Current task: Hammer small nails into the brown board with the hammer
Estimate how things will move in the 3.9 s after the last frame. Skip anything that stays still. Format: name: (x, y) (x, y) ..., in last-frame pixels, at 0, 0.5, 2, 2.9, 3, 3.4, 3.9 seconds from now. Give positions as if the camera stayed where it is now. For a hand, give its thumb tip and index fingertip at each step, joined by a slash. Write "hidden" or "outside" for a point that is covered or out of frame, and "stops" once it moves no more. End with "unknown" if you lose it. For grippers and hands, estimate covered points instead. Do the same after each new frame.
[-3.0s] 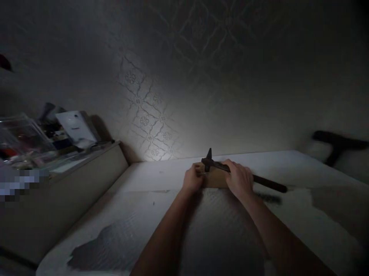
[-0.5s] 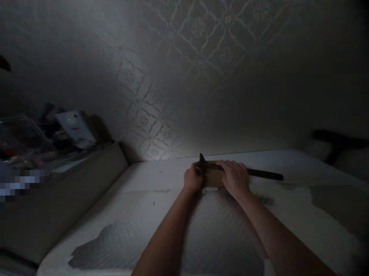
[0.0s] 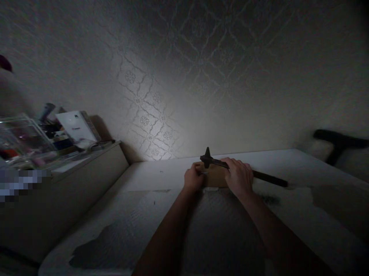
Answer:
dark long-handled hammer: (242, 170) (250, 180) (252, 184) stops
left hand: (203, 176)/(201, 165) (202, 177)/(201, 166) (171, 175)/(172, 173) (169, 175)/(171, 174) (169, 175)/(170, 174) (175, 170)/(177, 169) (204, 168)/(206, 169)
right hand: (228, 168)/(221, 163) (234, 170)/(232, 168) (207, 180)/(203, 174) (207, 179)/(204, 173) (208, 179)/(204, 173) (208, 179)/(205, 173) (212, 175)/(210, 169)

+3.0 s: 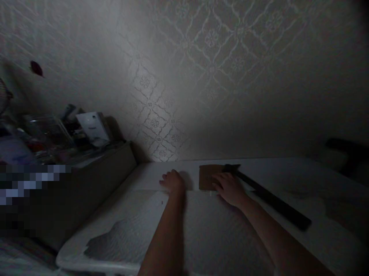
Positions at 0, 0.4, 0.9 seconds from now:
left hand: (176, 176)/(177, 176) (182, 172)/(183, 171) (211, 171)/(213, 172)

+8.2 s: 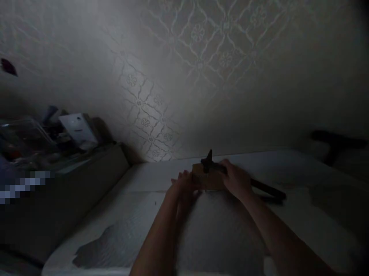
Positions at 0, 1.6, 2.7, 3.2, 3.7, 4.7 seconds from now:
dark long-handled hammer: (242, 178) (237, 178) (229, 178) (228, 177) (230, 177) (236, 178)
right hand: (224, 173)/(219, 167) (222, 174)/(215, 167) (216, 174)/(209, 168) (214, 174)/(208, 168) (216, 174)/(209, 168) (222, 175)/(215, 168)

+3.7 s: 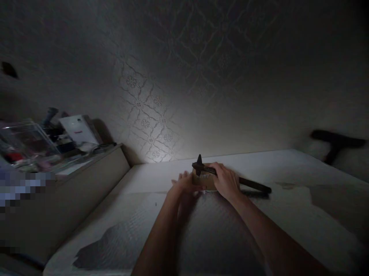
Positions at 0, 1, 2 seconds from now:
dark long-handled hammer: (230, 177) (236, 178) (242, 179)
right hand: (216, 175)/(209, 168) (222, 175)/(215, 169) (225, 173)/(219, 168)

